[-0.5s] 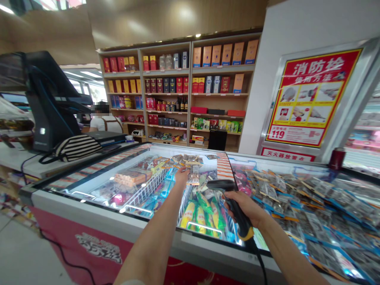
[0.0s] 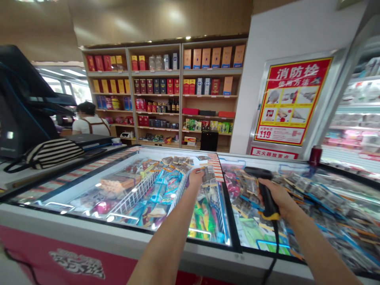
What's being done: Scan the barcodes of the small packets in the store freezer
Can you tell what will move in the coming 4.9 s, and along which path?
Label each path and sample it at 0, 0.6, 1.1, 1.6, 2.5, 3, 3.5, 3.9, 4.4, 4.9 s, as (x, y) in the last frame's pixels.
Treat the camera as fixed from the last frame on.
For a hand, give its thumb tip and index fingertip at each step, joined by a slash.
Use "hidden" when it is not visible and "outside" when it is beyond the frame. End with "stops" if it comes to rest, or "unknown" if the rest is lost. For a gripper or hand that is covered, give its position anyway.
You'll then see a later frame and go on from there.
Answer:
black and yellow barcode scanner: (265, 192) (285, 194) (246, 184) (224, 197) (221, 201) (246, 191) (290, 194) (261, 181) (258, 182) (244, 187)
small clear snack packet: hidden hidden hidden (191, 180) (180, 171) (194, 171) (234, 185) hidden hidden hidden
small clear snack packet: (202, 158) (202, 158) (202, 158) (202, 158) (202, 158) (202, 158) (202, 158) (202, 158) (202, 158) (197, 164)
right hand: (257, 180)/(258, 188) (277, 182)/(277, 190) (240, 173)/(240, 180) (216, 184)/(217, 192) (213, 187)/(212, 194) (240, 180)/(241, 187) (281, 182)/(283, 188) (255, 171)/(256, 178) (253, 174)/(253, 182) (237, 176)/(237, 182)

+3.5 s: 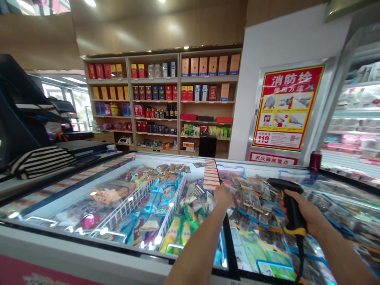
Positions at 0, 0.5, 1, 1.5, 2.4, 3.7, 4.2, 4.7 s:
black and yellow barcode scanner: (292, 206) (259, 191) (256, 193) (242, 198) (225, 203) (222, 217) (228, 216) (222, 216)
small clear snack packet: (199, 165) (199, 165) (199, 165) (193, 172) (178, 189) (181, 176) stops
left hand: (226, 191)/(223, 187) (199, 174)/(198, 168) (204, 173)/(200, 172) unknown
right hand: (281, 193)/(284, 199) (253, 180)/(254, 188) (251, 183)/(252, 192) (234, 185)/(234, 193) (218, 190)/(218, 197) (214, 200)/(213, 209) (219, 199)/(218, 207) (215, 200)/(214, 208)

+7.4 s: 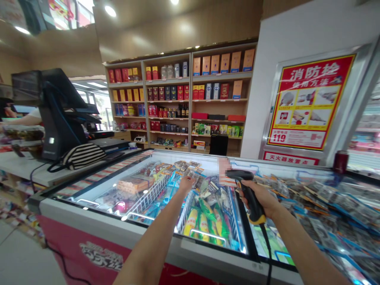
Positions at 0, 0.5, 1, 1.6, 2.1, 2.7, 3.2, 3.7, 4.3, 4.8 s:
black and yellow barcode scanner: (248, 196) (250, 197) (246, 198) (238, 209) (242, 209) (241, 201) (236, 188) (228, 201) (230, 206) (249, 201)
blue-edged snack packet: (191, 175) (200, 196) (201, 194) (194, 170) (195, 170) (193, 174) (184, 175) (183, 175) (187, 175) (193, 172)
left hand: (196, 179)/(194, 179) (198, 192)/(203, 189) (203, 194)/(196, 187) (194, 166)/(190, 163) (194, 167)/(190, 163) (191, 173)/(191, 172) (188, 178)/(183, 172) (188, 175)/(186, 173) (188, 174)/(189, 173) (199, 173)/(199, 173)
right hand: (241, 182)/(241, 191) (241, 184)/(240, 192) (238, 185)/(238, 193) (230, 194)/(230, 203) (233, 193)/(231, 199) (233, 187)/(235, 195) (231, 179)/(231, 185) (221, 192)/(222, 200) (221, 192)/(222, 202) (241, 186)/(241, 193)

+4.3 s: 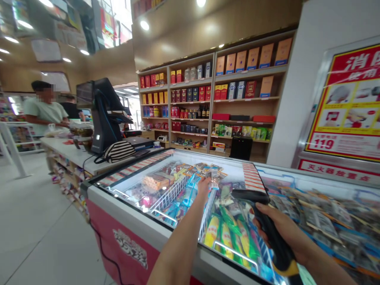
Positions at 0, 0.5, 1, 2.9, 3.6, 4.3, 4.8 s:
black and yellow barcode scanner: (266, 225) (294, 223) outside (276, 221) (285, 224) (284, 218) (289, 226)
blue-edged snack packet: (210, 178) (217, 176) (286, 200) hidden hidden hidden hidden
left hand: (211, 178)/(211, 176) (224, 178)/(223, 178) (286, 197)/(284, 191) (216, 174)/(215, 174) (220, 177)/(219, 177) stops
right hand: (254, 205)/(255, 218) (282, 201)/(281, 211) (366, 217)/(369, 227) (265, 199)/(261, 208) (274, 201)/(271, 211) (273, 195)/(270, 205) (277, 202)/(274, 212)

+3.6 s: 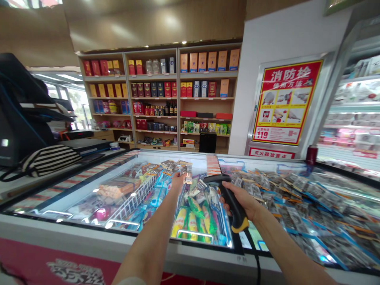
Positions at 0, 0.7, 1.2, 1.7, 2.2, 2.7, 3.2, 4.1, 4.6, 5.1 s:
black and yellow barcode scanner: (229, 199) (229, 195) (231, 200) (252, 191) (283, 190) (251, 183) (237, 192) (231, 199) (271, 188) (286, 190)
small clear snack packet: (185, 173) (185, 174) (187, 172) (192, 169) (234, 178) hidden hidden hidden hidden hidden
orange-edged snack packet: hidden hidden hidden hidden hidden hidden (188, 175) (189, 169) (216, 169) (228, 171)
left hand: (184, 172)/(184, 172) (185, 170)/(185, 171) (187, 170)/(187, 171) (192, 167)/(192, 167) (239, 174)/(235, 173) (190, 176)/(190, 174) (189, 176)/(186, 176) (191, 172)/(190, 172) (216, 168)/(215, 169) (227, 171)/(223, 166)
right hand: (222, 183)/(220, 192) (221, 179)/(219, 188) (223, 184)/(221, 193) (244, 177)/(245, 186) (276, 177)/(277, 185) (246, 172)/(246, 179) (231, 177)/(232, 188) (223, 183)/(222, 192) (264, 174)/(263, 182) (278, 177)/(277, 183)

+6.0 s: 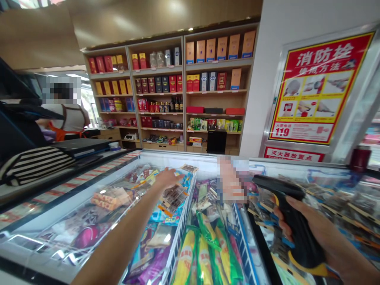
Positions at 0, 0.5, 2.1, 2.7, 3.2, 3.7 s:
black and yellow barcode scanner: (293, 220) (289, 220) (290, 266) (290, 261) (370, 248) outside
small clear snack packet: (189, 169) (202, 180) (206, 180) (204, 179) (236, 177) (280, 189)
bunch of snack packets: (170, 196) (158, 195) stops
left hand: (184, 176)/(178, 172) (205, 186)/(203, 183) (201, 180)/(201, 179) (202, 180)/(202, 180) (233, 180)/(230, 177) (280, 188)/(271, 175)
right hand: (281, 201)/(278, 208) (276, 198)/(274, 210) (271, 226)/(267, 242) (272, 223)/(268, 237) (346, 214)/(351, 234) outside

